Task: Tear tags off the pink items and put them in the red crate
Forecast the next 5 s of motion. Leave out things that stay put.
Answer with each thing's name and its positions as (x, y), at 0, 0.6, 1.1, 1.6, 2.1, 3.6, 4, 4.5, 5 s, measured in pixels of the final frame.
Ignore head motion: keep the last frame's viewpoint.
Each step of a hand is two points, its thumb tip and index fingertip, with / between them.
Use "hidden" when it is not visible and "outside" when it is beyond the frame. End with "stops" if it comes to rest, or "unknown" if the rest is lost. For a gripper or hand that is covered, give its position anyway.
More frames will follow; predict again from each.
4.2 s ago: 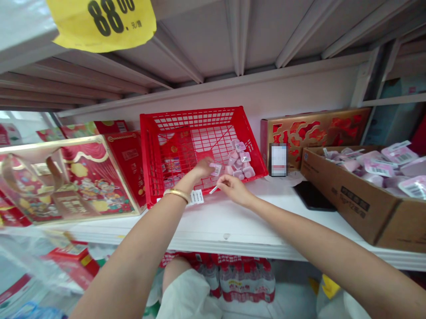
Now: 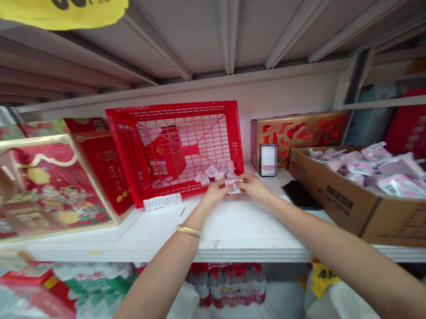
small pink jelly cup: (234, 187) (342, 156) (345, 164) hidden hidden hidden hidden hidden hidden
small pink jelly cup: hidden hidden hidden hidden hidden (169, 215) (189, 211) (188, 215) (190, 217)
thin white tag strip: (234, 181) (351, 143) hidden hidden hidden hidden hidden hidden hidden
left hand: (238, 185)/(236, 181) (342, 159)/(332, 149) (284, 174)/(290, 164) (178, 192)/(183, 189) (173, 196)/(180, 193) (171, 217)/(170, 208) (193, 213)/(194, 202) (193, 212)/(195, 205) (193, 211)/(196, 209)
right hand: (234, 182)/(237, 181) (340, 150)/(346, 150) (330, 166)/(325, 158) (238, 194)/(234, 191) (232, 180)/(234, 172) (193, 212)/(192, 215) (197, 199)/(199, 200) (192, 206)/(193, 208) (191, 210)/(196, 209)

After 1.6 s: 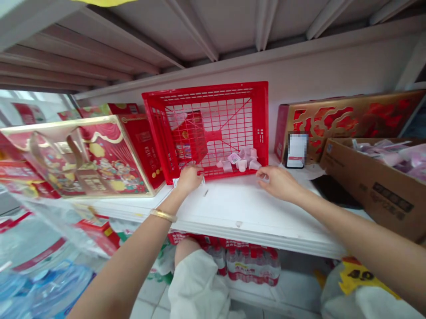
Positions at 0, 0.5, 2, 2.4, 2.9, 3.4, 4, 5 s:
small pink jelly cup: hidden hidden (195, 193) (213, 191) (212, 194) (214, 197) (215, 197) outside
thin white tag strip: hidden hidden hidden (218, 185) (212, 190) (213, 190) (216, 191) outside
left hand: (202, 174)/(206, 171) (197, 177)/(202, 175) (198, 194)/(195, 187) (217, 193)/(217, 184) (217, 192)/(218, 186) (217, 192)/(219, 190) (218, 193)/(221, 192) outside
right hand: (260, 181)/(257, 178) (254, 168)/(256, 160) (215, 193)/(214, 195) (222, 181)/(222, 182) (217, 187)/(217, 189) (216, 190)/(219, 190) (216, 194)/(221, 193) outside

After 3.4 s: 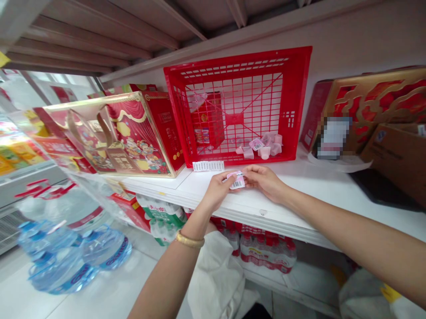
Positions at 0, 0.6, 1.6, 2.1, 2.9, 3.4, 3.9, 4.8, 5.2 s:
small pink jelly cup: (236, 181) (238, 182) outside hidden hidden hidden hidden hidden hidden
small pink jelly cup: hidden hidden hidden hidden hidden hidden (255, 139) (211, 171) (214, 174)
left hand: (241, 176)/(242, 175) (242, 177)/(243, 176) outside unknown

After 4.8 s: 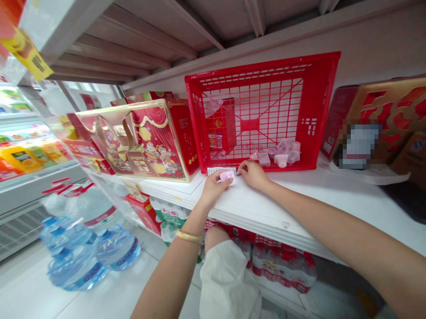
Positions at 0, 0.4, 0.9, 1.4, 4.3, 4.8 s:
red plastic crate: (254, 119) (254, 119) (254, 119) (254, 119) (262, 125) (278, 122)
small pink jelly cup: (228, 177) (232, 180) (235, 184) (281, 167) hidden hidden
thin white tag strip: hidden (235, 173) (236, 177) (287, 162) hidden hidden
left hand: (235, 180)/(231, 174) (238, 181)/(236, 173) (238, 179)/(239, 178) (292, 167)/(283, 159) (205, 191)/(193, 176) (295, 172)/(281, 164)
right hand: (240, 170)/(239, 172) (239, 170)/(242, 169) (236, 178)/(240, 174) (282, 167)/(288, 160) (328, 162)/(332, 150) (307, 179)/(299, 177)

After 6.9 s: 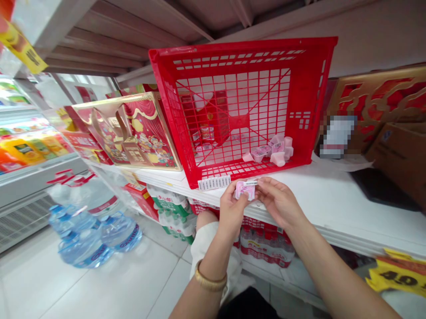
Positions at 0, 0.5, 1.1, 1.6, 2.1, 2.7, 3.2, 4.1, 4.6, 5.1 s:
small pink jelly cup: (245, 191) (246, 192) (247, 192) (262, 190) outside outside hidden hidden hidden hidden
small pink jelly cup: hidden hidden hidden hidden hidden hidden hidden (250, 184) (232, 195) (218, 199)
thin white tag strip: (251, 183) (249, 184) (250, 184) (269, 186) hidden hidden hidden hidden hidden hidden
left hand: (251, 192)/(247, 182) (248, 186)/(248, 185) (245, 186)/(246, 184) (266, 191)/(263, 177) unknown
right hand: (257, 182)/(258, 184) (256, 184)/(260, 180) (252, 185)/(255, 189) (275, 188)/(277, 190) unknown

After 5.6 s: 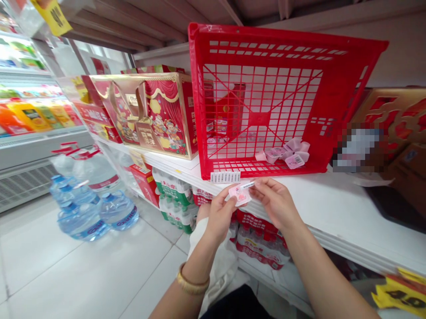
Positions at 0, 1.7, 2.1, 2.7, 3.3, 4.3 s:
small pink jelly cup: (240, 195) (369, 177) hidden hidden hidden hidden
small pink jelly cup: hidden hidden hidden hidden (294, 151) (230, 190)
thin white tag strip: (247, 185) (398, 176) hidden hidden hidden hidden
left hand: (239, 197)/(240, 185) (368, 182)/(359, 167) outside (294, 162)/(299, 152) (289, 157)/(286, 145) (228, 188)/(229, 180)
right hand: (255, 182)/(256, 184) (392, 178)/(395, 178) outside (318, 167)/(312, 167) (294, 157)/(300, 159) (243, 177)/(236, 170)

